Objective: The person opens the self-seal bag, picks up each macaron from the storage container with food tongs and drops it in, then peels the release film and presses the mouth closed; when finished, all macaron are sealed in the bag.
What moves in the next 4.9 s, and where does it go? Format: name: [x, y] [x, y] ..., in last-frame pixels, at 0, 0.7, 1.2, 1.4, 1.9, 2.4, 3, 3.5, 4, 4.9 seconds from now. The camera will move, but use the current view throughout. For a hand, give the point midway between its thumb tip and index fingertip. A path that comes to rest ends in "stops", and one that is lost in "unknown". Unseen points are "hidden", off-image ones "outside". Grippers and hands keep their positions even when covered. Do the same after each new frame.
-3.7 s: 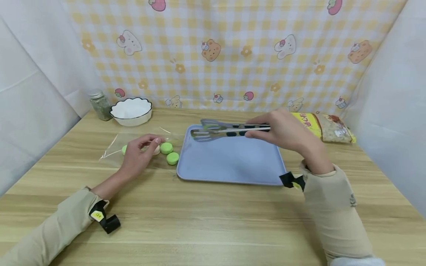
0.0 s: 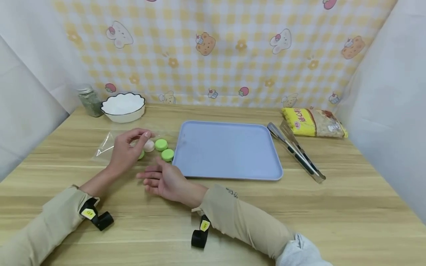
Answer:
clear self-seal bag with macarons: [142, 146] [142, 147] [145, 148] [141, 143] [195, 124] [222, 154] [227, 150] [232, 148] [228, 150] [227, 153]
left hand: [146, 134] [155, 121] [160, 131] [142, 119] [146, 99] [183, 128] [191, 115] [196, 117] [201, 112] [216, 111]
right hand: [146, 164] [147, 167] [140, 170] [145, 162] [241, 117] [262, 142] [274, 140] [289, 131] [260, 130] [215, 121]

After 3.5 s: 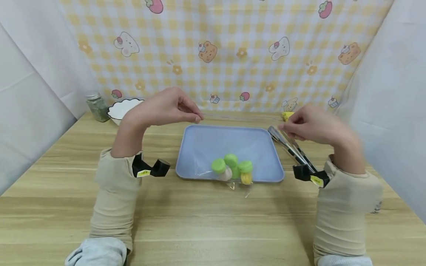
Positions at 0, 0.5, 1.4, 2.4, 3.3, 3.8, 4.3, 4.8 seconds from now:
clear self-seal bag with macarons: [233, 149] [229, 151] [228, 153] stops
left hand: [199, 120] [204, 116] [218, 114] [221, 119] [221, 123] [222, 122] [221, 120] [220, 129]
right hand: [287, 133] [259, 131] [217, 123] [217, 125] [222, 128] [224, 126] stops

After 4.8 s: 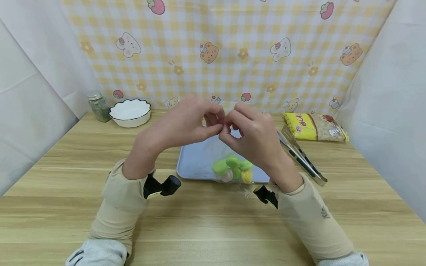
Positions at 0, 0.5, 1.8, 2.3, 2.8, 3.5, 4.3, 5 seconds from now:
right hand: [226, 126] [226, 127] [222, 125] [220, 123] [224, 122] [230, 116] [224, 121] [226, 120]

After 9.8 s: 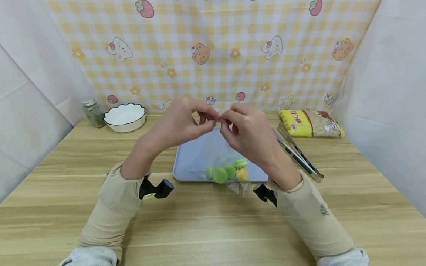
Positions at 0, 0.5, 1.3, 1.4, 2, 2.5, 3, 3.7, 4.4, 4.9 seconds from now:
left hand: [214, 122] [216, 124] [216, 124] [216, 124] [216, 125] [218, 124] [216, 123] [220, 118] [223, 118] [218, 118]
right hand: [219, 121] [221, 124] [223, 125] [223, 125] [223, 127] [223, 122] [221, 123] [221, 120] [225, 121] [234, 115]

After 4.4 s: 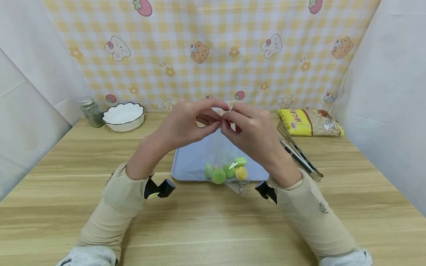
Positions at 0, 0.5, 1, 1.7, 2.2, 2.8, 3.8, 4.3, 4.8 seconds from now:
thin clear release film strip: hidden [226, 120] [237, 112] [259, 102] [280, 96] [297, 92] [308, 98] [336, 117] [360, 132]
left hand: [221, 118] [216, 118] [211, 116] [195, 112] [192, 111] [190, 110] [200, 119] [186, 112] [185, 112]
right hand: [223, 120] [232, 115] [252, 103] [284, 88] [314, 77] [337, 74] [356, 70] unknown

